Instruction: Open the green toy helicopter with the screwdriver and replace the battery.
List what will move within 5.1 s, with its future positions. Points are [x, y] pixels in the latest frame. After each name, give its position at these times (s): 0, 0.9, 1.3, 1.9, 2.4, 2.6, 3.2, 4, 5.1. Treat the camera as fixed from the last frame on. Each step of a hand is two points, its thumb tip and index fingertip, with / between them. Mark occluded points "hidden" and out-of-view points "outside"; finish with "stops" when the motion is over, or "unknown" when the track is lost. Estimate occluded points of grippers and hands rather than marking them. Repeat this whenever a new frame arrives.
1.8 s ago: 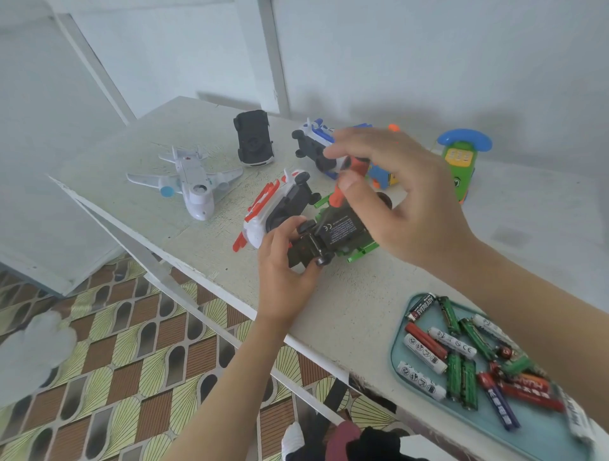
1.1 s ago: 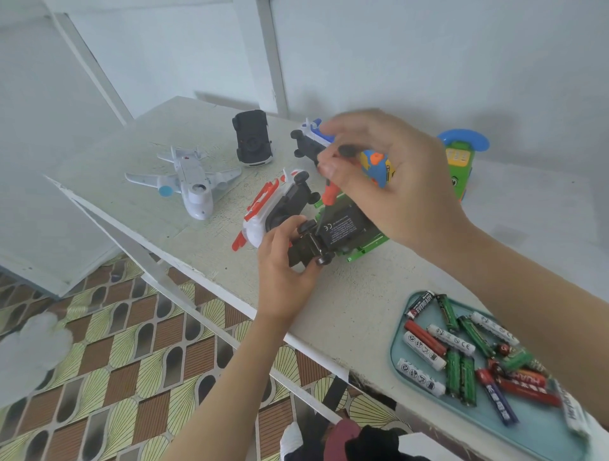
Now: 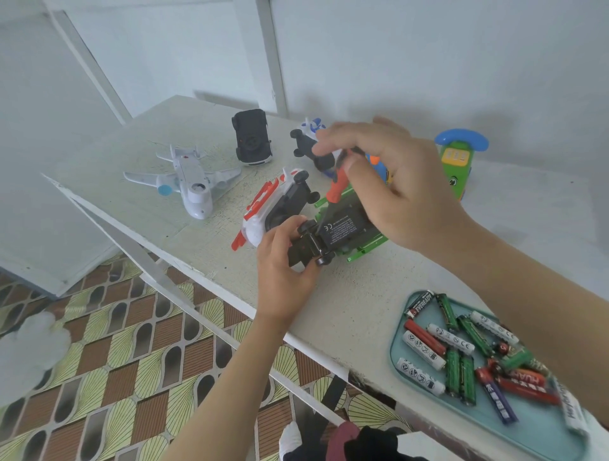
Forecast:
green toy helicopter: [338, 229] [345, 215] [342, 209] [341, 221] [340, 229] [338, 230] [335, 230] [330, 232] [341, 231]
red-handled screwdriver: [336, 190] [395, 242] [378, 257] [404, 217] [372, 200] [362, 205] [351, 213] [342, 221] [343, 192]
left hand: [321, 253]/[307, 218] [337, 249]/[310, 217] [339, 241]/[313, 207] [323, 251]/[308, 215] [319, 256]/[307, 218] stops
right hand: [354, 150]/[322, 145] [388, 240]/[392, 247] [379, 258]/[381, 267] [402, 220]/[409, 215] [376, 193]/[382, 165] [363, 198]/[365, 183] [353, 210]/[353, 193] [345, 219]/[336, 202] [363, 157]/[344, 145]

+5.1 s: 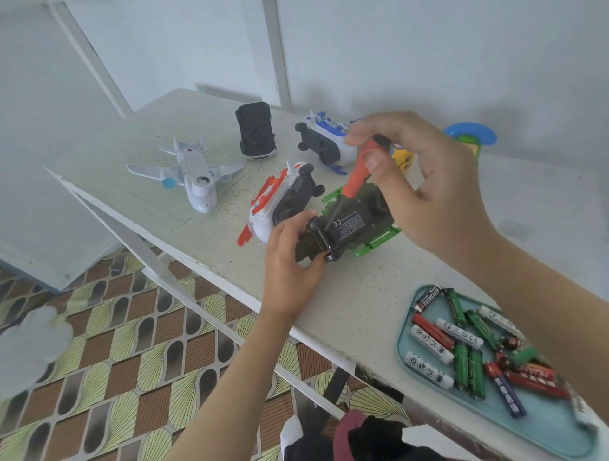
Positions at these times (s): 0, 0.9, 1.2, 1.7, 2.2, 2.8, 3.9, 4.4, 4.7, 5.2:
green toy helicopter: [348, 224] [347, 224] [347, 225] [348, 224] [349, 220] [350, 208] [348, 221] [348, 223] [348, 222] [346, 216]
red-handled screwdriver: [354, 183] [349, 190] [345, 200] [352, 198] [390, 218] [395, 258] [395, 214] [380, 211] [382, 213] [367, 226]
left hand: [325, 252]/[314, 212] [323, 251]/[315, 211] [323, 252]/[314, 211] [324, 252]/[314, 210] [330, 252]/[317, 215] [349, 239]/[320, 208] [327, 250]/[315, 221] [329, 250]/[319, 226] [329, 250]/[318, 227] [328, 243]/[316, 225]
right hand: [375, 148]/[356, 135] [362, 155]/[338, 136] [343, 172]/[335, 142] [363, 156]/[345, 142] [385, 222]/[397, 215] [396, 259]/[419, 269] [394, 209]/[402, 204] [378, 203]/[387, 201] [382, 203]/[389, 203] [368, 230]/[366, 206]

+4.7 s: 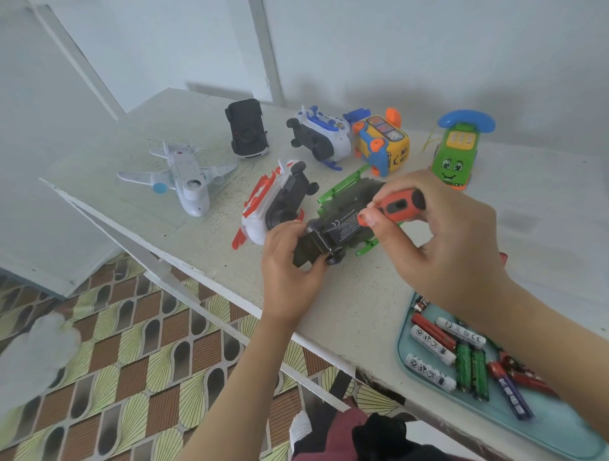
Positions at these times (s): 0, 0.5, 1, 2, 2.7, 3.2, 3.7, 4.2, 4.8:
red-handled screwdriver: [373, 214] [358, 229] [363, 194] [343, 190] [342, 188] [348, 193] [355, 194] [359, 195] [350, 206]
right hand: [372, 204]/[380, 203] [359, 233]/[355, 208] [370, 184]/[383, 120] [349, 162]/[333, 132] [334, 191]/[331, 170] [366, 172]/[343, 132] [379, 164]/[350, 146] [388, 160]/[361, 143] [362, 174]/[353, 148]

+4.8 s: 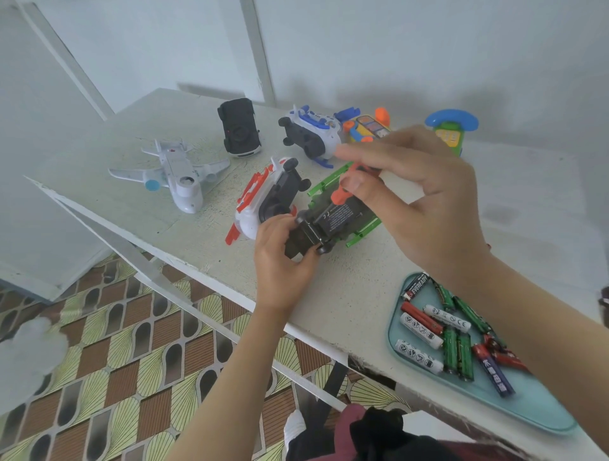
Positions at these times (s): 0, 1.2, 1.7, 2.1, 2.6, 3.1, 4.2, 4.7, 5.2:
green toy helicopter: [334, 215] [335, 202] [335, 199] [335, 199] [340, 204] [343, 207] [429, 182] [473, 172] [487, 173]
red-handled screwdriver: [342, 194] [368, 256] [385, 257] [400, 221] [391, 247] [450, 205] [576, 219] [559, 238] [594, 222]
dark blue and red battery: hidden hidden hidden hidden hidden [345, 216] [426, 193] [462, 188] [475, 191]
white battery: hidden hidden hidden hidden hidden [339, 206] [427, 181] [469, 175] [482, 178]
left hand: [316, 241]/[305, 221] [329, 235]/[307, 225] [330, 232]/[308, 224] [328, 233]/[306, 222] [333, 234]/[316, 222] [334, 240]/[313, 226] [390, 209]/[392, 177] [428, 193]/[432, 164] [442, 197]/[452, 164]
right hand: [352, 163]/[343, 138] [369, 256]/[376, 265] [385, 264]/[383, 258] [399, 222]/[400, 228] [389, 245]/[397, 255] [452, 204]/[453, 213] [570, 223]/[571, 227] [556, 231]/[554, 250] [594, 213]/[588, 233]

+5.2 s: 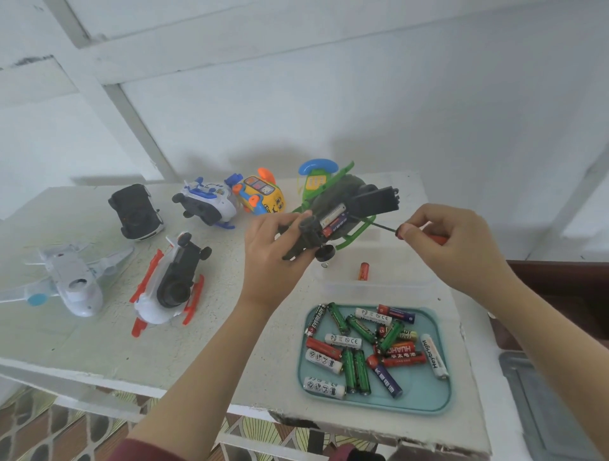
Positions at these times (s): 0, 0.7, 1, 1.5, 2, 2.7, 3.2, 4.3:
green toy helicopter: [334, 211] [340, 209] [338, 208] [329, 207] [337, 212] [337, 210] [339, 204] [328, 188]
red-handled screwdriver: [402, 233] [390, 243] [384, 248] [394, 239] [398, 234] [410, 220] [402, 222] [363, 244]
dark blue and red battery: [334, 225] [340, 223] [339, 220] [349, 206] [371, 245] stops
white battery: [332, 216] [338, 214] [336, 211] [327, 208] [333, 215] [341, 222] [349, 228] hidden
left hand: [310, 237]/[305, 211] [317, 234]/[312, 210] [316, 235]/[308, 212] [317, 236]/[306, 214] [315, 241]/[309, 214] [312, 232]/[308, 210] [316, 224]/[317, 207] [317, 221]/[303, 197]
right hand: [401, 226]/[402, 242] [385, 237]/[391, 252] [379, 242]/[389, 257] [393, 242]/[400, 250] [394, 231]/[399, 239] [410, 213]/[406, 223] [395, 220]/[398, 227] [362, 247]/[363, 248]

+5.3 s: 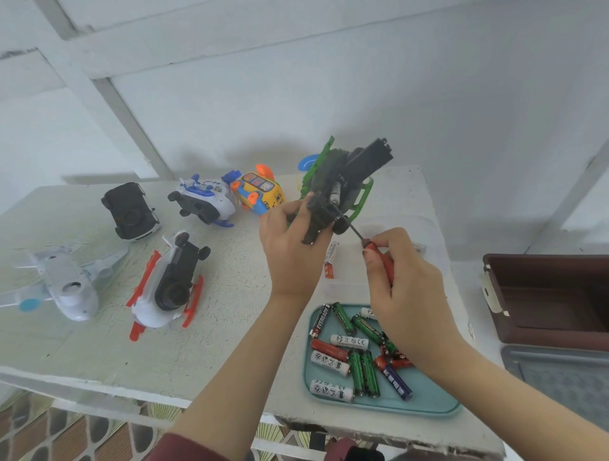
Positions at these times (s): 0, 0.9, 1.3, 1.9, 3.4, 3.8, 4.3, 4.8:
green toy helicopter: [336, 185] [347, 201] [331, 202] [205, 264] [233, 280] [221, 288] [224, 280] [228, 283]
red-handled screwdriver: [368, 244] [395, 240] [394, 231] [282, 316] hidden hidden hidden hidden
white battery: [335, 194] [369, 224] [385, 242] [410, 269] stops
red battery: [329, 349] [329, 349] [329, 349] hidden [257, 296] [218, 277] [268, 364] [251, 328]
left hand: [327, 222]/[311, 199] [323, 227]/[326, 211] [307, 230]/[300, 207] [216, 295]/[196, 295] [226, 313]/[216, 309] [226, 310]/[211, 296] [223, 307]/[196, 281] [221, 307]/[178, 280]
right hand: [367, 250]/[367, 254] [384, 237]/[391, 246] [394, 226]/[389, 228] [300, 315]/[296, 316] [261, 294]/[268, 303] [233, 271]/[228, 270] [244, 349]/[248, 330] [251, 333]/[253, 332]

